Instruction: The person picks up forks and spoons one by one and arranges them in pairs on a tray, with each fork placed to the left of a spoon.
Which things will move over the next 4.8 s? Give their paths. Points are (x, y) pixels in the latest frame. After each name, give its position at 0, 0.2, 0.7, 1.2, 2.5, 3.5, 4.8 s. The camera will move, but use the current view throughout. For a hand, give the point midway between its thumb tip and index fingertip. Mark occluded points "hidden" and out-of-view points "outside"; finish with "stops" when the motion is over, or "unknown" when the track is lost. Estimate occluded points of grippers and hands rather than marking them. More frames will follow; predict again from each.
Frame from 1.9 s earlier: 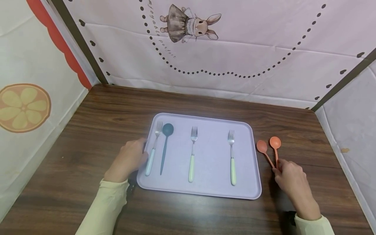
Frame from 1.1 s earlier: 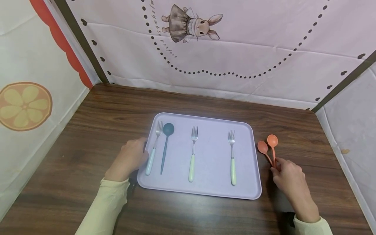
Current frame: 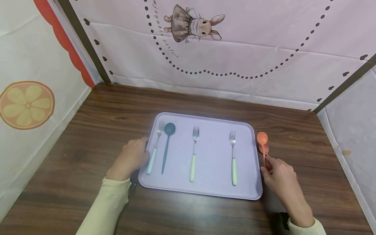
bright orange spoon: (264, 155) (262, 155) (256, 155) (250, 155) (236, 151) (227, 150) (215, 154)
right hand: (255, 165) (254, 166) (249, 166) (243, 163) (230, 158) (221, 157) (211, 161)

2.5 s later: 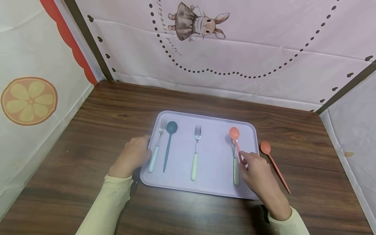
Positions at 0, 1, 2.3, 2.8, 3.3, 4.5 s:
bright orange spoon: (239, 151) (229, 150) (217, 154) (215, 154) (213, 155) hidden
right hand: (232, 158) (223, 157) (213, 160) (214, 164) (213, 173) unknown

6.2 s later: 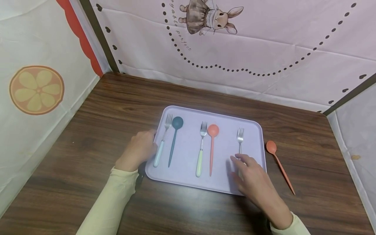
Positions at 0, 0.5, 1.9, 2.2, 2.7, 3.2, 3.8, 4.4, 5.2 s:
right hand: (223, 165) (230, 165) (247, 164) (250, 166) (255, 164) (261, 162) (268, 164) (271, 169) (270, 171)

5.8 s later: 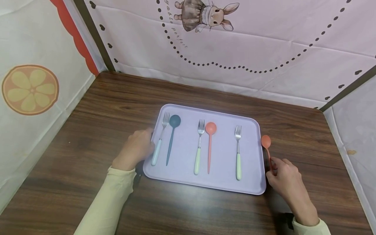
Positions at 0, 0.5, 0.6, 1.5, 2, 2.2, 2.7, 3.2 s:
darker orange spoon: (270, 159) (266, 159) (265, 159) (259, 157) (254, 157) (253, 156) (251, 154) (250, 153)
right hand: (263, 168) (260, 165) (259, 164) (252, 162) (247, 161) (244, 160) (241, 156) (240, 155)

